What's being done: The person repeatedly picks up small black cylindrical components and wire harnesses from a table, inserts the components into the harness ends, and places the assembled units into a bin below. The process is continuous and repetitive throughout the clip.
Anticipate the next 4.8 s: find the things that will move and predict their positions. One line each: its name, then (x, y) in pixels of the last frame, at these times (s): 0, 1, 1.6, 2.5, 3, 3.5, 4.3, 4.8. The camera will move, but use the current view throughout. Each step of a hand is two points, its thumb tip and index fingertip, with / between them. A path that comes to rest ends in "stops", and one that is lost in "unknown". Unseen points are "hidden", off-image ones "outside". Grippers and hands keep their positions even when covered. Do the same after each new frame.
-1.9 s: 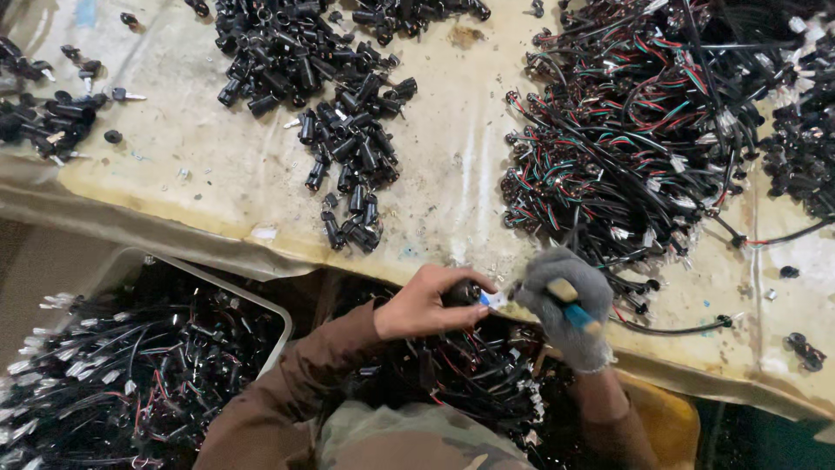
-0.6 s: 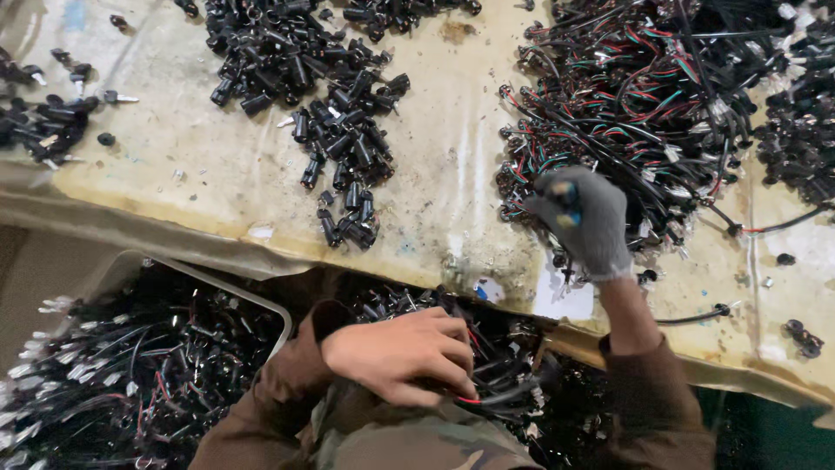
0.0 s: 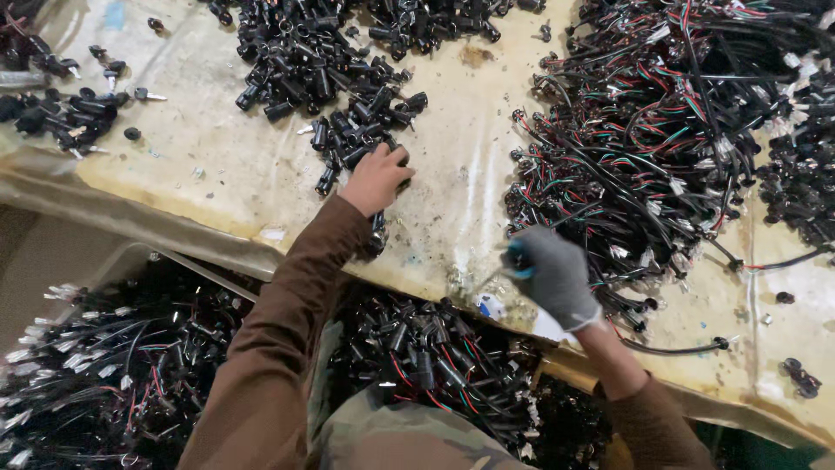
blue-handled pliers: (517, 261) (493, 264) (495, 264) (490, 262) (550, 256) (550, 331) (565, 367) (533, 356)
black cylindrical lock barrel: hidden (407, 231) (406, 231) (419, 228) (449, 292) (463, 321) (483, 343) (475, 338)
black wire harness: hidden hidden hidden hidden (545, 219) (534, 261) (504, 270) (491, 288)
left hand: (397, 187)/(413, 173) (401, 283)/(401, 265) (343, 322)/(339, 308) (422, 239)/(420, 216) (453, 307)/(459, 291) (470, 342)/(475, 324) (500, 364)/(498, 346) (488, 372)/(492, 343)
right hand: (513, 255)/(523, 249) (498, 267)/(497, 249) (495, 264)/(500, 248) (481, 267)/(494, 257) (516, 253)/(527, 250) (498, 326)/(510, 314) (508, 363)/(526, 346) (502, 361)/(506, 339)

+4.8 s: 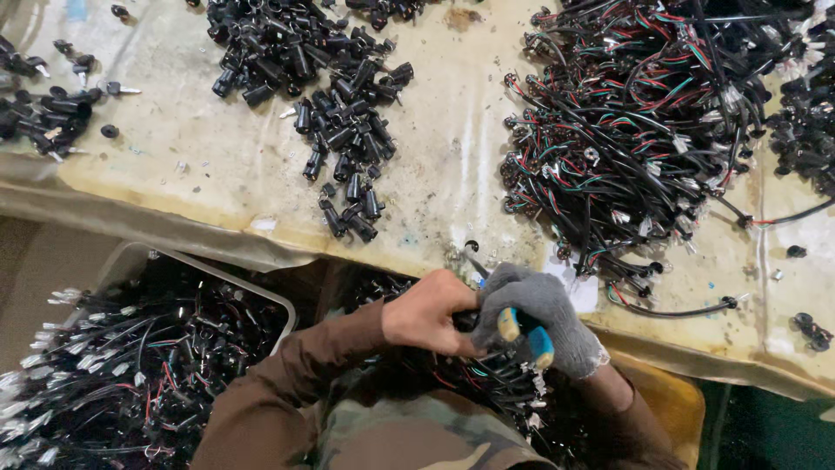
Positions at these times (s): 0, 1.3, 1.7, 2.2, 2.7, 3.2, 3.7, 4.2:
blue-handled pliers: (523, 336) (589, 361) (540, 170) (469, 254) (480, 236) (606, 316) (513, 315) (615, 306)
black cylindrical lock barrel: (466, 319) (474, 362) hidden hidden hidden hidden hidden hidden
black cylindrical lock barrel: (360, 226) (360, 226) (360, 226) (394, 233) (436, 242) (460, 295) (459, 311) (496, 371)
black wire harness: (479, 268) (499, 284) (492, 366) hidden hidden hidden hidden hidden
black wire harness: hidden hidden hidden hidden hidden (559, 222) (461, 271) (471, 303)
left hand: (479, 353)/(483, 324) (500, 379)/(501, 355) (431, 410)/(477, 388) (387, 208)/(363, 195) (436, 249)/(446, 234) (470, 315)/(481, 292) (472, 335)/(479, 303) (500, 390)/(507, 358)
right hand: (491, 342)/(494, 319) (570, 359)/(538, 366) (548, 177)/(562, 172) (473, 249)/(477, 241) (482, 247)/(488, 234) (523, 296)/(530, 279) (489, 312)/(499, 302) (631, 325)/(579, 348)

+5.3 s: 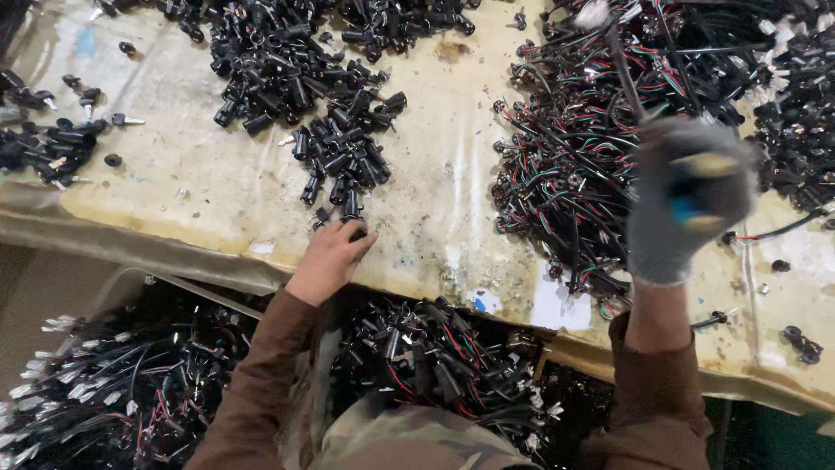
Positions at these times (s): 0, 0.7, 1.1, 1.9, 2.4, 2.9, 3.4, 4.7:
blue-handled pliers: (695, 193) (484, 265) (558, 311) (617, 343) (539, 223) (478, 269) (492, 264) (509, 332)
black cylindrical lock barrel: (355, 231) (464, 271) (470, 294) (505, 353) hidden hidden hidden hidden
black cylindrical lock barrel: (335, 238) (335, 238) (335, 238) (335, 238) (335, 238) (331, 242) (396, 238) (467, 341)
black wire harness: (625, 78) (558, 217) (535, 227) (483, 301) (511, 377) hidden hidden hidden
left hand: (358, 254)/(376, 232) (481, 307)/(468, 269) (482, 323)/(482, 302) (499, 383)/(497, 357) (441, 418)/(474, 394) (348, 244)/(323, 225) (378, 230)/(407, 231) (478, 364)/(472, 339)
right hand: (625, 152)/(635, 160) (489, 274)/(487, 258) (500, 292)/(509, 284) (593, 373)/(564, 380) (525, 228)/(534, 214) (488, 263)/(494, 258) (487, 273)/(495, 258) (478, 343)/(489, 321)

